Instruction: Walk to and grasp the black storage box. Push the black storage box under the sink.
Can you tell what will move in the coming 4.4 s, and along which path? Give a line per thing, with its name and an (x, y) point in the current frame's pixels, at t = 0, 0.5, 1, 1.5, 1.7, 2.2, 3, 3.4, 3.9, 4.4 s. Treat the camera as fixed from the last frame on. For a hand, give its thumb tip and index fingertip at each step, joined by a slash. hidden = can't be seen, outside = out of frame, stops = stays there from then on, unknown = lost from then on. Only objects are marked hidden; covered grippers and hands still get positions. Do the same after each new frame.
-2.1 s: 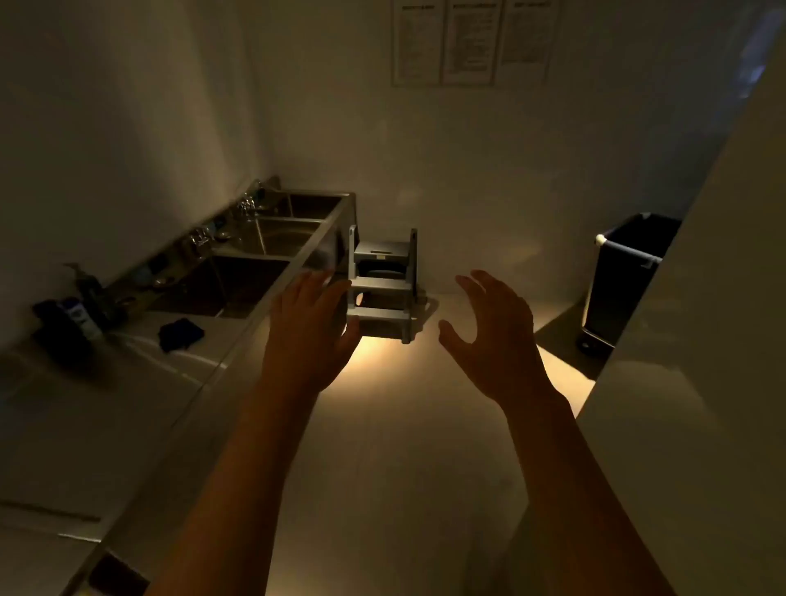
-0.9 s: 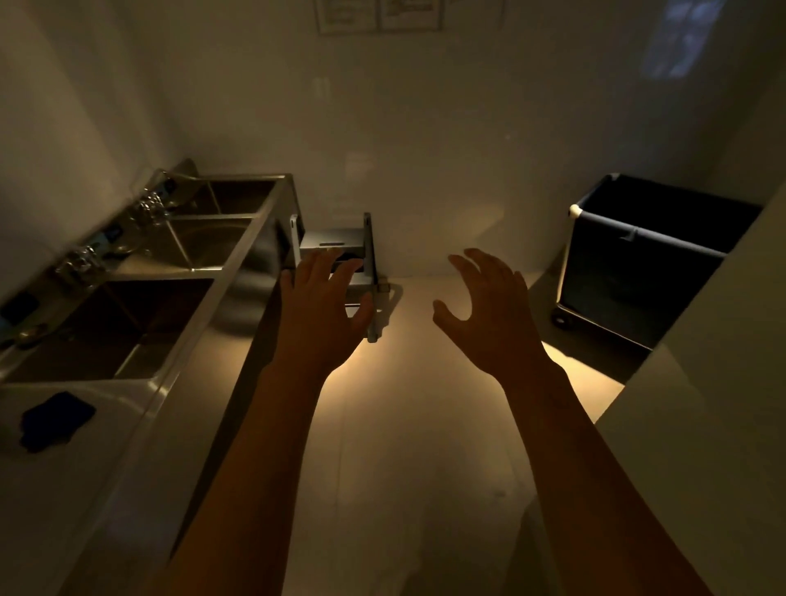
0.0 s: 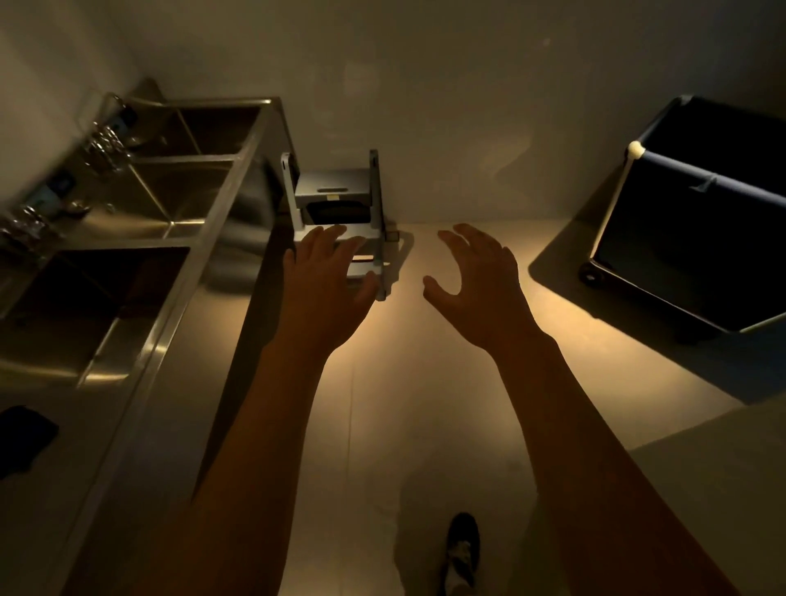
left hand: (375, 276)/(361, 240) (460, 225)/(445, 193) (507, 194)/(500, 165) (486, 149)/(482, 134) (482, 136)/(480, 121) (531, 124)/(531, 113) (658, 114)/(657, 101) (693, 110)/(697, 97) (717, 89)/(725, 81) (725, 92)/(732, 85)
right hand: (423, 275)/(443, 233) (499, 219)/(511, 189) (543, 193)/(558, 165) (514, 153)/(531, 134) (509, 139)/(528, 121) (556, 125)/(576, 122) (675, 124)/(695, 111) (711, 122)/(733, 111) (732, 103)/(757, 93) (747, 106)/(771, 100)

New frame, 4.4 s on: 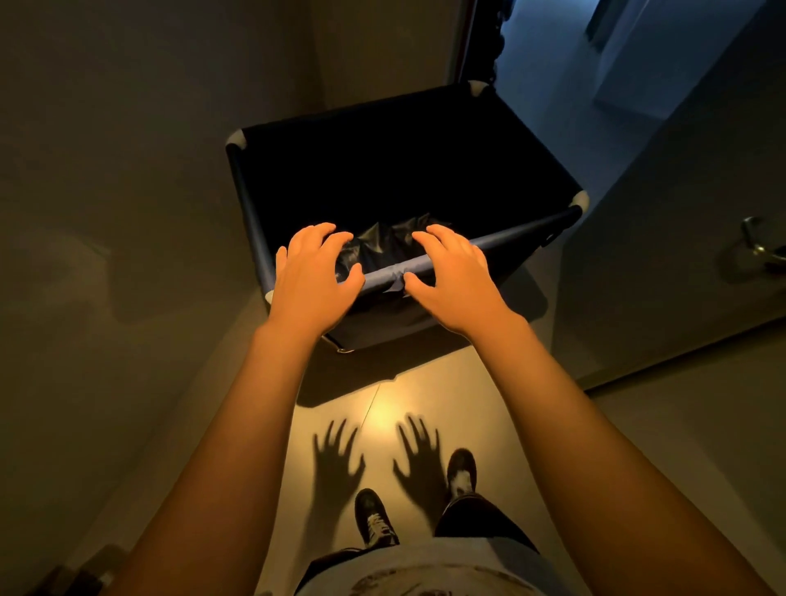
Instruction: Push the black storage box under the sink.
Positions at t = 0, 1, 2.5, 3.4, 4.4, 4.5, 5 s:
black wheeled storage box: (395, 203) (395, 203) (393, 208) (417, 219) (404, 241) (406, 242) (427, 251)
left hand: (357, 265)/(347, 234) (408, 229)/(393, 211) (405, 276)/(394, 269) (410, 292)/(402, 284) (421, 326)/(428, 318) (419, 330)/(425, 323) (411, 363)/(419, 352)
right hand: (410, 271)/(420, 232) (443, 212)/(436, 192) (448, 274)/(434, 262) (446, 302)/(424, 284) (477, 339)/(480, 328) (476, 346)/(479, 333) (492, 407)/(487, 385)

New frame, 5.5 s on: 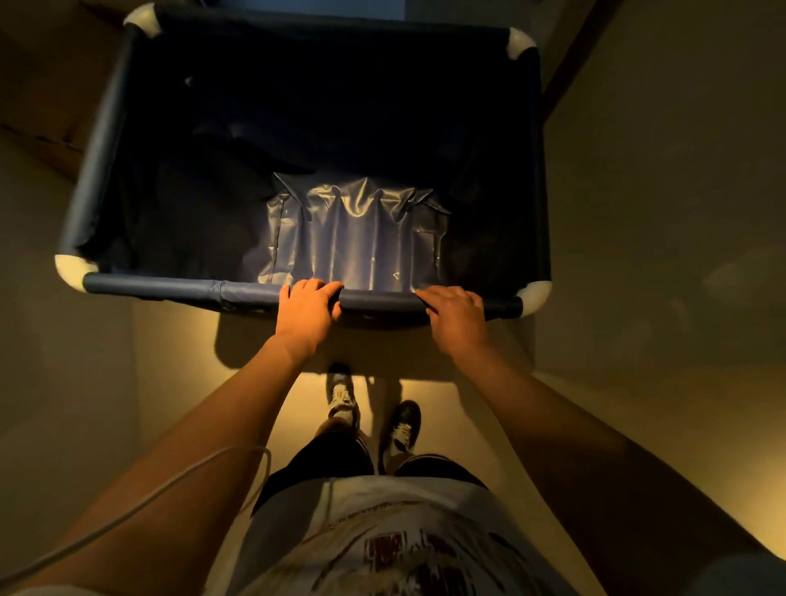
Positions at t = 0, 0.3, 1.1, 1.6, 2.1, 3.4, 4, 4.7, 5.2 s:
black wheeled storage box: (319, 162) (329, 178) (299, 229) (308, 264) (364, 329) (505, 538) outside outside outside
left hand: (339, 303)/(340, 285) (339, 321)/(341, 300) (283, 370)/(297, 345) (273, 405)/(291, 380) (301, 462)/(320, 440) outside outside (311, 538)/(335, 517) (312, 530)/(328, 514)
right hand: (430, 310)/(420, 289) (430, 334)/(421, 313) (369, 410)/(372, 383) (351, 465)/(357, 434) (377, 541)/(383, 507) outside outside outside outside/(376, 593)

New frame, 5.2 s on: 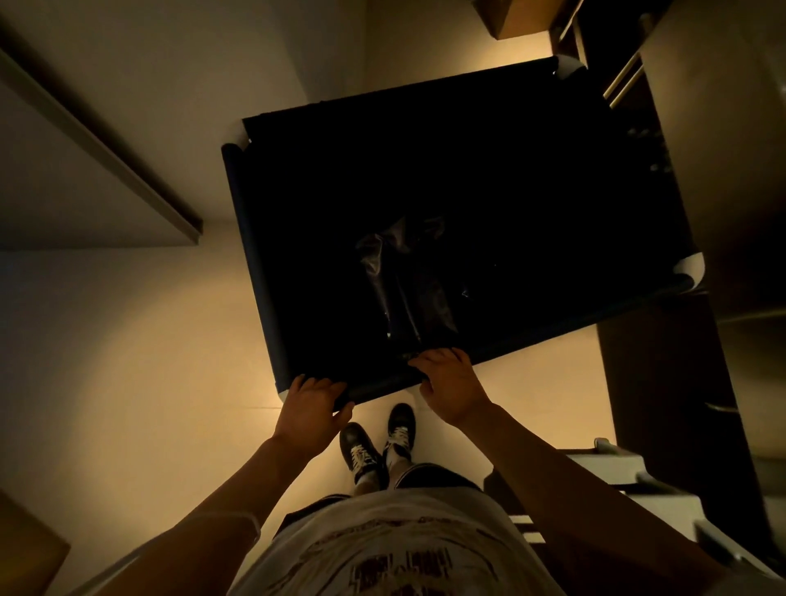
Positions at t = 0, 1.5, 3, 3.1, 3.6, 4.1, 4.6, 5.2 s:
black wheeled storage box: (448, 221) (398, 216) (466, 201) (461, 198) (430, 182) (389, 191) (344, 215) (353, 229)
left hand: (348, 401)/(348, 388) (270, 362)/(290, 344) (357, 344)/(370, 322) (352, 339)/(368, 320) (285, 238)/(306, 234) (238, 243)/(259, 237) (196, 250)/(220, 242) (208, 242)/(232, 238)
right hand: (424, 379)/(410, 359) (304, 415)/(321, 386) (389, 384)/(405, 362) (384, 382)/(402, 360) (331, 352)/(353, 346) (268, 370)/(294, 360) (214, 381)/(246, 378) (206, 378)/(233, 376)

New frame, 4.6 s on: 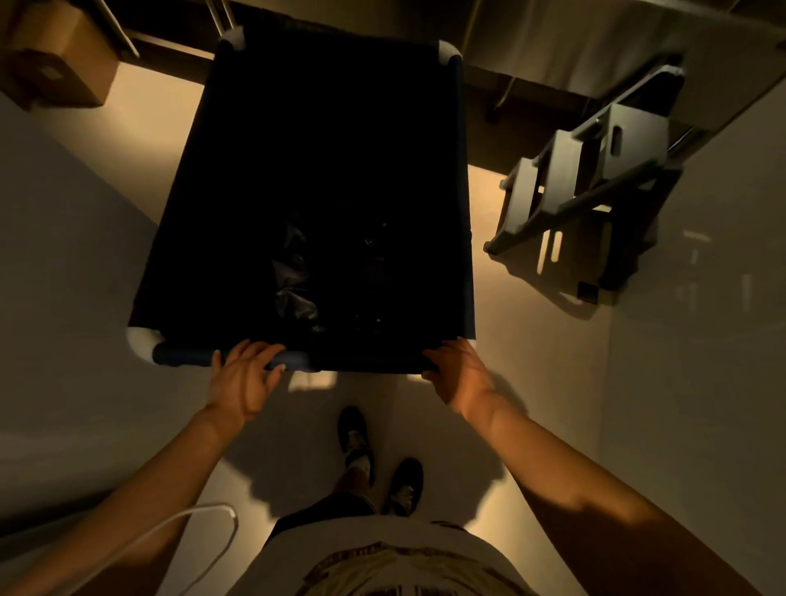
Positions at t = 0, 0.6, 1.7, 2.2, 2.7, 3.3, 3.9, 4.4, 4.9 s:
black wheeled storage box: (322, 199) (335, 200) (339, 116) (336, 82) (323, 59) (281, 35) (239, 22) outside outside
left hand: (280, 369)/(278, 348) (274, 358)/(276, 339) (309, 260)/(307, 247) (328, 223)/(322, 214) (337, 193)/(326, 186) (339, 159)/(329, 160) (328, 125)/(321, 132) (274, 129)/(264, 126) (263, 110)/(249, 107)
right hand: (423, 367)/(424, 347) (417, 375)/(418, 359) (436, 266)/(436, 253) (449, 210)/(443, 203) (436, 166)/(433, 163) (424, 113)/(419, 111) (400, 69)/(389, 64) (363, 34)/(351, 34) (320, 12)/(312, 17)

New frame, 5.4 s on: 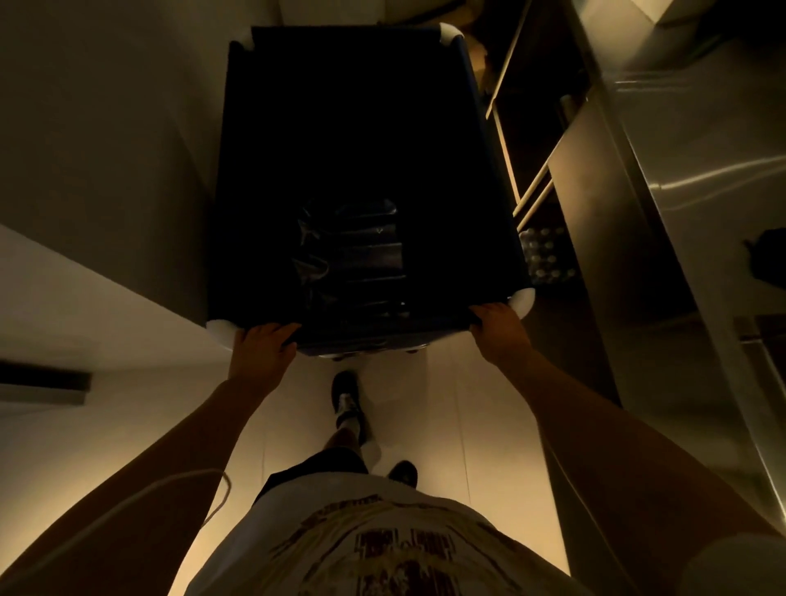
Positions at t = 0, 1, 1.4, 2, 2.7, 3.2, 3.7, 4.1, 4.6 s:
black wheeled storage box: (359, 187) (354, 81) (366, 45) (375, 18) (379, 25) (375, 38) (363, 64) (347, 91) (332, 103)
left hand: (291, 345)/(295, 325) (296, 216)/(300, 208) (307, 163)/(304, 166) (312, 120)/(301, 135) (289, 130)/(290, 125) (279, 128)/(280, 130) (269, 149)/(255, 166) (253, 184)/(243, 204) (232, 224)/(233, 221)
right hand: (474, 321)/(473, 307) (451, 216)/(451, 206) (447, 177)/(447, 169) (439, 150)/(439, 147) (413, 165)/(418, 161) (397, 186)/(403, 181) (386, 216)/(393, 211) (382, 244)/(388, 237) (380, 262)/(385, 251)

